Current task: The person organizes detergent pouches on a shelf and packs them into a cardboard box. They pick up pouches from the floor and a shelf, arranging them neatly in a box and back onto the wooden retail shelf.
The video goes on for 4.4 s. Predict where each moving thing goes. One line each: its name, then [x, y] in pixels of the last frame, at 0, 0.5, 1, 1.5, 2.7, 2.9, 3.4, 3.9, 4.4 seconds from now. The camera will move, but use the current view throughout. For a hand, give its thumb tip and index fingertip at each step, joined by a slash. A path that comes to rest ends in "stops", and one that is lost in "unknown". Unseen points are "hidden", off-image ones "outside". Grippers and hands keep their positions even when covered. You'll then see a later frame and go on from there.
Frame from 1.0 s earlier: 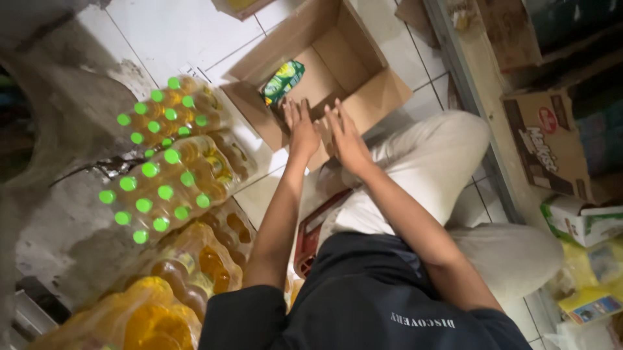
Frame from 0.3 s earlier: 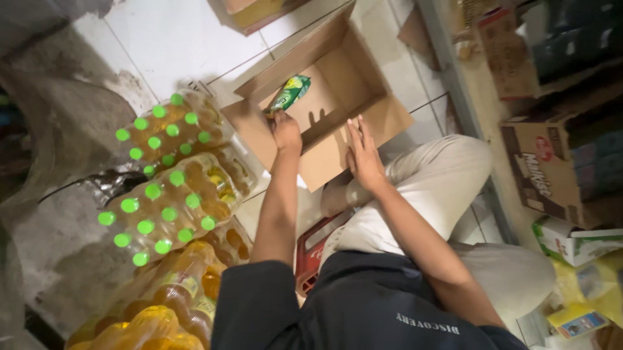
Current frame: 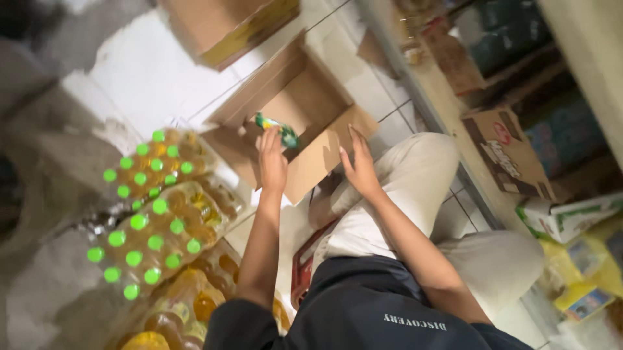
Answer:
green Sunlight detergent pouch: [277, 131] [448, 162] [606, 200] [590, 168] [562, 160] [612, 137] outside outside outside
left hand: [277, 151]/[282, 135] [414, 168]/[424, 173] [553, 191]/[569, 143] [530, 132]/[533, 109] [518, 165]/[521, 117] [558, 130]/[570, 115] outside [594, 111]/outside [613, 95]/outside
right hand: [343, 149]/[351, 128] [464, 153]/[415, 141] [550, 202]/[560, 180] [529, 241]/[592, 214] [551, 234]/[610, 219] [575, 214]/[618, 196] [579, 143]/outside [591, 130]/outside [606, 111]/outside

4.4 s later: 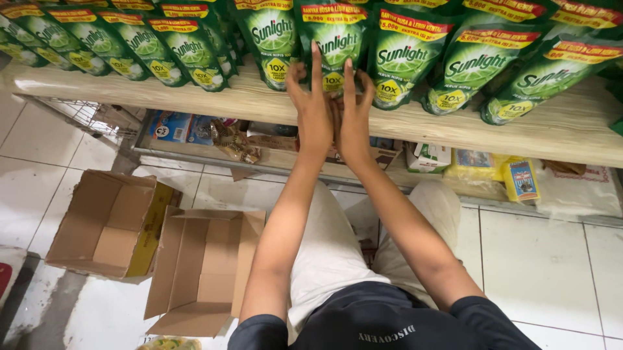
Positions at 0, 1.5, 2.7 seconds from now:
left hand: [325, 95]/[315, 48] [283, 187]/[252, 167] [271, 240]/[235, 229]
right hand: [335, 101]/[351, 64] [351, 136]/[364, 112] [260, 233]/[236, 210]

